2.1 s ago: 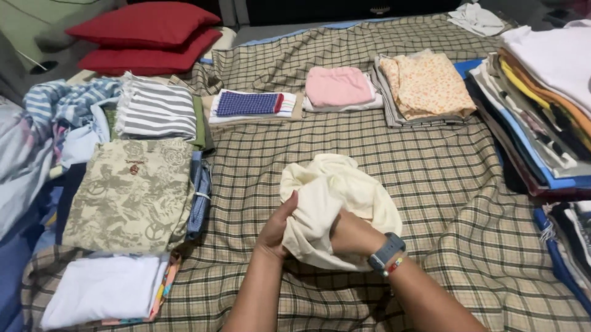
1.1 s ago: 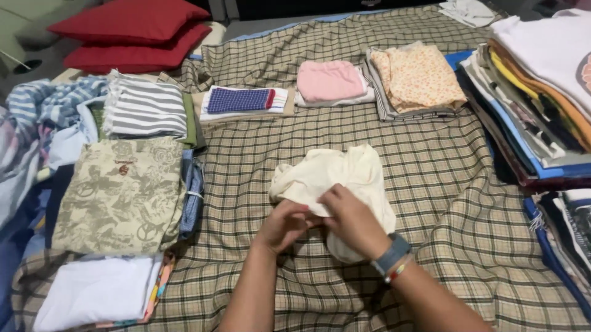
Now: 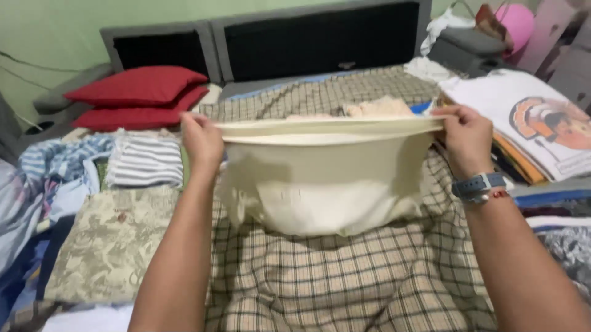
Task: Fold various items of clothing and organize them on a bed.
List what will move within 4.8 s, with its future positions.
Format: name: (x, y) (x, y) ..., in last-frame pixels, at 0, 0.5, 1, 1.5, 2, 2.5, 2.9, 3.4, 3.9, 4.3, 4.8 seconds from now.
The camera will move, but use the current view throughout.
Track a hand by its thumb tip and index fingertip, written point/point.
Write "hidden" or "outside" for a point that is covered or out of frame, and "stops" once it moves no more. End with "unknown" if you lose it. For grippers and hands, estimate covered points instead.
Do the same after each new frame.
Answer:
cream T-shirt with smiley face: (328, 175) (333, 206) (329, 249) (334, 248) (336, 213) (332, 260) (331, 260) (314, 130) (332, 205) (320, 211) (321, 199)
left hand: (209, 121)/(206, 118) (236, 243)/(247, 235) (252, 264)/(242, 266) (247, 212)/(245, 206) (174, 180)/(176, 157) (264, 227)/(256, 238) (255, 223)/(259, 228) (213, 62)/(203, 59) (258, 248)/(250, 245) (299, 223)/(308, 230) (275, 198)/(290, 213)
right hand: (446, 115)/(438, 112) (433, 243)/(433, 242) (397, 273)/(392, 248) (305, 300)/(293, 289) (446, 174)/(430, 172) (388, 210)/(387, 222) (382, 214)/(380, 218) (423, 63)/(421, 69) (405, 246)/(421, 249) (320, 215)/(329, 192) (333, 248)/(321, 237)

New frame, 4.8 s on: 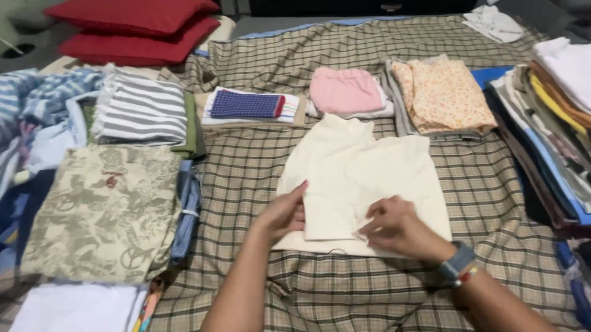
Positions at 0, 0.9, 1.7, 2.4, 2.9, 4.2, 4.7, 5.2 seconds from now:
cream T-shirt with smiley face: (362, 189) (371, 192) (361, 223) (326, 217) (324, 214) (354, 221) outside outside
left hand: (305, 181)/(319, 198) (338, 122)/(332, 122) (313, 211)/(303, 204) (321, 179)/(333, 177) (319, 204)/(302, 174) (330, 226)/(335, 209) outside outside
right hand: (373, 251)/(359, 237) (411, 147)/(421, 137) (412, 218)/(421, 195) (367, 205)/(376, 190) (337, 209)/(349, 183) (384, 250)/(387, 240) outside outside

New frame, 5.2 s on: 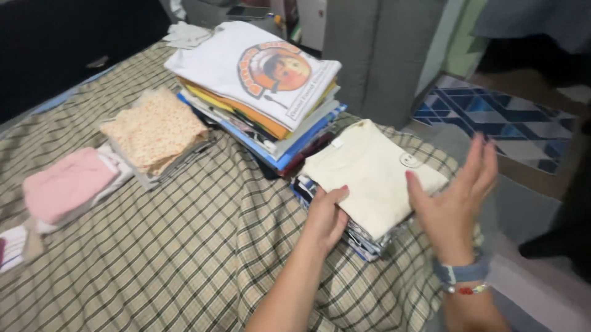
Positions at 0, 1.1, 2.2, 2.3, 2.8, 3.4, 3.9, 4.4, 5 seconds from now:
left hand: (348, 192)/(341, 170) outside outside outside outside outside outside outside outside
right hand: (411, 176)/(483, 136) outside (137, 274)/(109, 291) (177, 251)/(158, 262) (176, 319)/(180, 294) (298, 149)/(291, 146) (186, 313)/(182, 281) outside/(137, 319) outside

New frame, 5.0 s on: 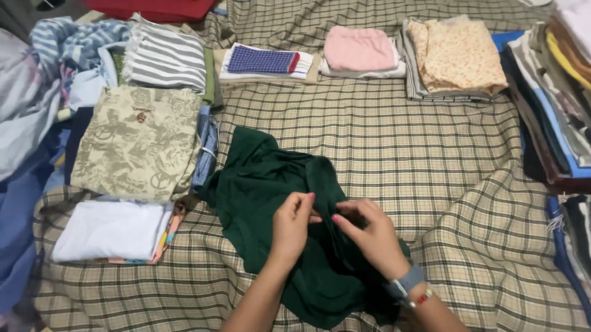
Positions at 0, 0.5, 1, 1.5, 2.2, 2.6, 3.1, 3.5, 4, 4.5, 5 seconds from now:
dark green Brooklyn T-shirt: (300, 235) (292, 232) (330, 222) (328, 225) (366, 199) (366, 196) (388, 149) (378, 176) (371, 201) (372, 205) (358, 155)
left hand: (310, 197)/(315, 204) (310, 200)/(313, 206) (186, 199)/(205, 186) (309, 190)/(299, 183) (325, 182)/(323, 178) (277, 154)/(279, 150) (238, 85)/(246, 83) (331, 148)/(328, 138) (327, 142)/(321, 145) (328, 148)/(304, 129) (223, 79)/(258, 64)
right hand: (337, 221)/(338, 210) (329, 210)/(327, 209) (506, 199)/(488, 192) (351, 202)/(358, 193) (425, 180)/(426, 174) (463, 176)/(464, 175) (565, 66)/(581, 54) (376, 214)/(379, 209) (371, 163)/(367, 150) (356, 164)/(367, 162) (523, 88)/(507, 101)

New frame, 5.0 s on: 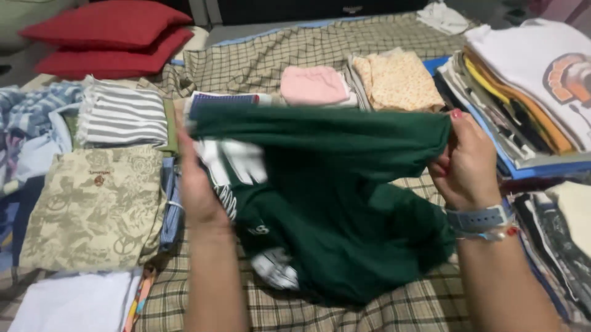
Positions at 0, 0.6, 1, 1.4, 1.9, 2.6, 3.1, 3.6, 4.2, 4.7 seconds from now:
dark green Brooklyn T-shirt: (328, 198) (386, 237) (364, 215) (366, 237) (355, 248) (373, 247) (364, 234) (358, 196) (344, 206) (328, 194)
left hand: (187, 140)/(220, 121) (337, 226)/(330, 221) (306, 127)/(301, 130) (335, 213)/(320, 201) (302, 181)/(307, 183) (369, 270)/(374, 265) (330, 202)/(323, 189) (188, 106)/(179, 100) (250, 251)/(250, 239) (209, 219)/(207, 216)
right hand: (461, 114)/(450, 127) (403, 219)/(407, 192) (440, 127)/(438, 126) (382, 199)/(395, 204) (394, 197)/(381, 188) (412, 210)/(390, 201) (439, 207)/(408, 188) (446, 110)/(445, 92) (414, 218)/(429, 199) (442, 184)/(461, 173)

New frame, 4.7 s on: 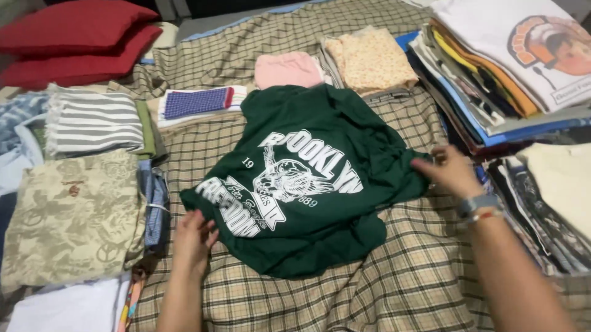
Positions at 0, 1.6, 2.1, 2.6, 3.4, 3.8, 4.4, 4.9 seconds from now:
dark green Brooklyn T-shirt: (309, 180) (344, 161) (337, 200) (344, 171) outside (295, 111) (320, 145) (331, 210)
left hand: (195, 212)/(193, 210) (269, 196)/(267, 192) (188, 264)/(186, 243) (163, 167)/(174, 156) unknown
right hand: (418, 162)/(435, 150) (409, 172)/(426, 170) (545, 268)/(532, 259) (503, 135)/(493, 134) outside outside (567, 210)/(555, 204) (451, 187)/(450, 183)

